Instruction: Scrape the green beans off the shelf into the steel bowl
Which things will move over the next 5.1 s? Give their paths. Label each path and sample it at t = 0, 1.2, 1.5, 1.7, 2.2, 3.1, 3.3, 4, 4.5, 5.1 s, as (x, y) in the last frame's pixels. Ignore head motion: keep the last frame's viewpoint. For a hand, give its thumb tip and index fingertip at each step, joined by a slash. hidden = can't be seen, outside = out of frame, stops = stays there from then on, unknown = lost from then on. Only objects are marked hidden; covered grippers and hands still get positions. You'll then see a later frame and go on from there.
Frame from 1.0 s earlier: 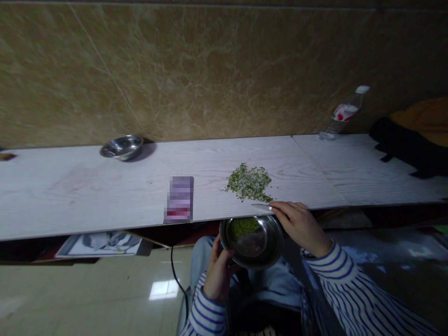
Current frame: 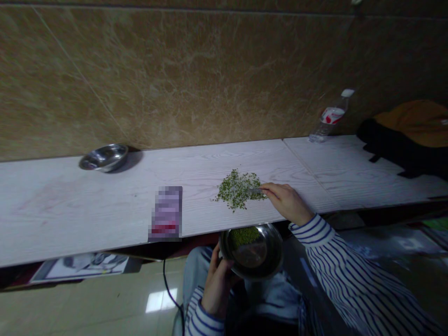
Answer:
steel bowl with green beans: (251, 250) (257, 250) (258, 251) (260, 250) (267, 250) (267, 250) (267, 250) (265, 250) (263, 249) (260, 250)
small metal spoon: (256, 189) (274, 185) (273, 193) (274, 201) (280, 207) (283, 213) (279, 214) (277, 214) (274, 215) (266, 214)
left hand: (231, 258)/(223, 240) (237, 259)/(229, 241) (239, 258)/(230, 240) (241, 257)/(234, 240) (247, 259)/(239, 240) (249, 259)/(241, 241) (249, 258)/(241, 240) (246, 257)/(238, 239) (246, 258)/(237, 239) (242, 257)/(235, 238)
right hand: (264, 191)/(257, 189) (283, 189)/(277, 187) (283, 196)/(277, 194) (284, 205)/(277, 202) (292, 211)/(285, 207) (293, 220)/(287, 213) (290, 220)/(283, 213) (289, 220)/(280, 214) (285, 221)/(277, 215) (278, 218)/(270, 213)

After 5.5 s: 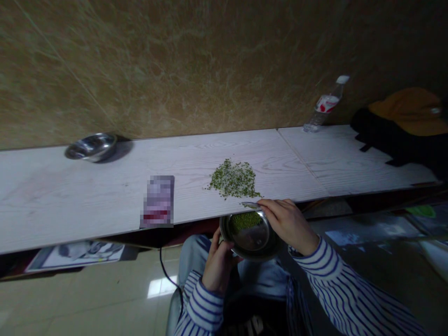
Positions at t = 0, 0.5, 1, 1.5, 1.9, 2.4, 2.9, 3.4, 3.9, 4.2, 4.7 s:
steel bowl with green beans: (250, 234) (245, 234) (245, 234) (246, 233) (248, 233) (248, 232) (252, 232) (253, 232) (259, 233) (261, 231) (263, 233)
small metal spoon: (252, 205) (243, 209) (250, 201) (242, 185) (254, 167) (250, 159) (252, 171) (252, 180) (271, 176) (269, 184) (267, 190)
left hand: (233, 241)/(227, 224) (227, 241)/(223, 225) (227, 242)/(221, 225) (226, 239)/(221, 223) (227, 237)/(223, 223) (227, 235)/(222, 220) (232, 237)/(227, 222) (234, 239)/(228, 225) (238, 238)/(233, 225) (241, 237)/(235, 223) (244, 238)/(237, 225)
right hand: (263, 208)/(255, 204) (254, 212)/(246, 209) (261, 204)/(253, 201) (249, 185)/(242, 183) (262, 170)/(257, 167) (256, 159)/(252, 157) (258, 172)/(254, 170) (260, 181)/(254, 179) (279, 177)/(274, 174) (277, 186)/(271, 183) (276, 193)/(271, 188)

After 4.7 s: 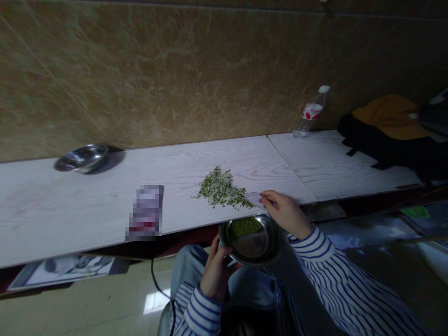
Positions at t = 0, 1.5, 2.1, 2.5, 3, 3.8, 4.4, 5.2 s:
small metal spoon: (255, 197) (262, 207) (263, 206) (261, 207) (259, 205) (257, 206) (255, 207) (250, 201)
right hand: (263, 199)/(259, 195) (272, 211)/(267, 205) (274, 209)/(267, 204) (272, 210)/(265, 204) (269, 208)/(262, 203) (268, 209)/(261, 204) (264, 208)/(257, 204) (260, 203)/(253, 198)

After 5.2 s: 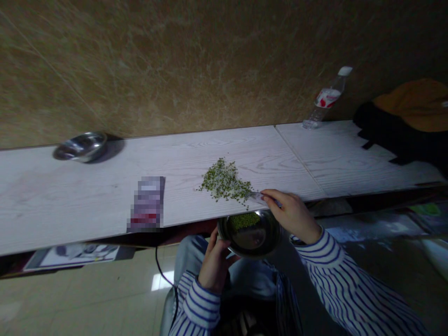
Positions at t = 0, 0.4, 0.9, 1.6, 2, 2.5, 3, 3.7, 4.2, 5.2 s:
steel bowl with green beans: (249, 233) (249, 234) (247, 234) (245, 234) (244, 235) (242, 235) (241, 235) (238, 236) stops
small metal spoon: (256, 196) (257, 197) (256, 200) (252, 199) (250, 197) (246, 194) (244, 193) (239, 197) (234, 197) (236, 203)
left hand: (229, 240)/(224, 225) (228, 240)/(223, 225) (227, 240)/(222, 225) (225, 241)/(221, 225) (223, 241)/(220, 225) (222, 241)/(218, 225) (221, 241)/(217, 225) (218, 241)/(215, 226) (215, 242)/(212, 227) (219, 244)/(216, 228)
right hand: (266, 198)/(259, 193) (267, 198)/(260, 194) (268, 200)/(260, 197) (263, 201)/(254, 196) (261, 198)/(253, 194) (257, 198)/(249, 193) (254, 196)/(247, 191) (249, 198)/(242, 193) (244, 197)/(236, 193) (247, 206)/(239, 201)

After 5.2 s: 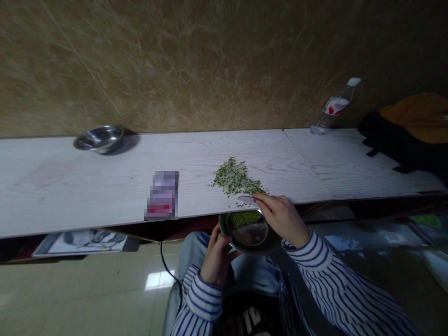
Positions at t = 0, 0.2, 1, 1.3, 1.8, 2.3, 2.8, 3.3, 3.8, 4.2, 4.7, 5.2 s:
steel bowl with green beans: (249, 232) (244, 232) (238, 233) (237, 233) (240, 232) (237, 231) (239, 232) stops
small metal spoon: (248, 199) (241, 202) (233, 198) (236, 186) (247, 172) (243, 180) (251, 185) (262, 198) (255, 202) (253, 202) stops
left hand: (231, 237)/(226, 222) (226, 236)/(222, 222) (218, 237)/(215, 222) (218, 236)/(214, 221) (220, 234)/(217, 220) (217, 235)/(214, 222) (219, 236)/(216, 222) stops
right hand: (258, 202)/(251, 197) (250, 205)/(242, 200) (243, 200)/(236, 197) (244, 189)/(239, 184) (254, 176)/(250, 171) (251, 181)/(245, 177) (259, 189)/(253, 185) (273, 201)/(266, 197) (267, 205)/(259, 200) (264, 204)/(257, 199) (263, 202)/(255, 197) (260, 203)/(253, 197)

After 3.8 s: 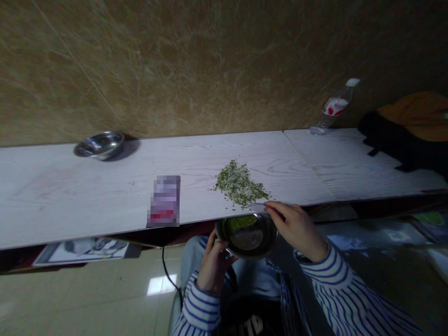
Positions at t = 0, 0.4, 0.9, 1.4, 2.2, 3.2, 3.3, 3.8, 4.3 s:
steel bowl with green beans: (246, 235) (247, 235) (245, 235) (245, 235) (244, 235) (237, 236) (237, 237) (238, 240) (240, 238)
small metal spoon: (258, 206) (256, 206) (255, 203) (254, 204) (251, 204) (234, 207) (234, 205) (237, 211) (238, 193)
left hand: (227, 240)/(223, 227) (227, 240)/(223, 226) (226, 241)/(221, 226) (226, 241)/(221, 227) (225, 241)/(220, 226) (218, 242)/(214, 227) stops
right hand: (270, 209)/(263, 204) (268, 208)/(260, 202) (266, 206)/(258, 201) (264, 207)/(256, 201) (261, 206)/(255, 201) (244, 207)/(236, 203) (244, 206)/(236, 202) (250, 213)/(241, 209) (248, 194)/(241, 190)

